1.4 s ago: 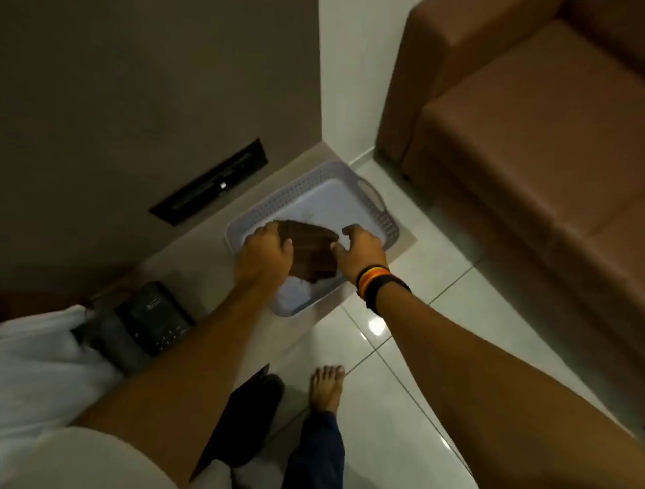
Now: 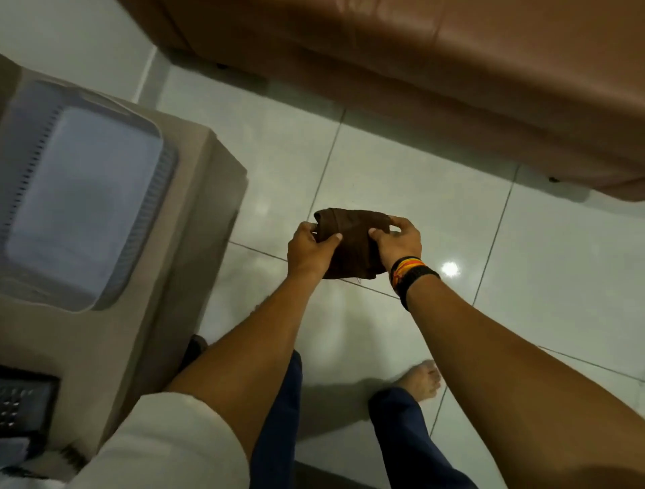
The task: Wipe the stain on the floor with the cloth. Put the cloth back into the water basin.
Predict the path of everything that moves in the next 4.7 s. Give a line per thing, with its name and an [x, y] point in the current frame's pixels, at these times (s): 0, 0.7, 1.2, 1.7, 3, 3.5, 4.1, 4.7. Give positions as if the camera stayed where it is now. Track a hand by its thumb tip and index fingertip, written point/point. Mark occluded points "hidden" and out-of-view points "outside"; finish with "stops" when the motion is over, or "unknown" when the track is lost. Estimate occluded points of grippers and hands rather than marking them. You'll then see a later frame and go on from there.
folded dark brown cloth: [353, 242] [367, 249] [364, 245] [357, 241] [338, 265] [339, 268] [207, 213] [50, 211]
left hand: [341, 233]/[323, 231] [328, 260]/[302, 210] [328, 261]/[305, 208] [328, 261]/[304, 208] [328, 276]/[318, 275] [327, 266]/[323, 263] [163, 209]/[154, 193] [24, 223]/[21, 215]
right hand: [372, 229]/[381, 220] [350, 244]/[376, 235] [353, 258]/[353, 233] [344, 248]/[344, 226] [354, 260]/[372, 256] [345, 267]/[349, 268] [239, 216]/[255, 214] [70, 207]/[78, 196]

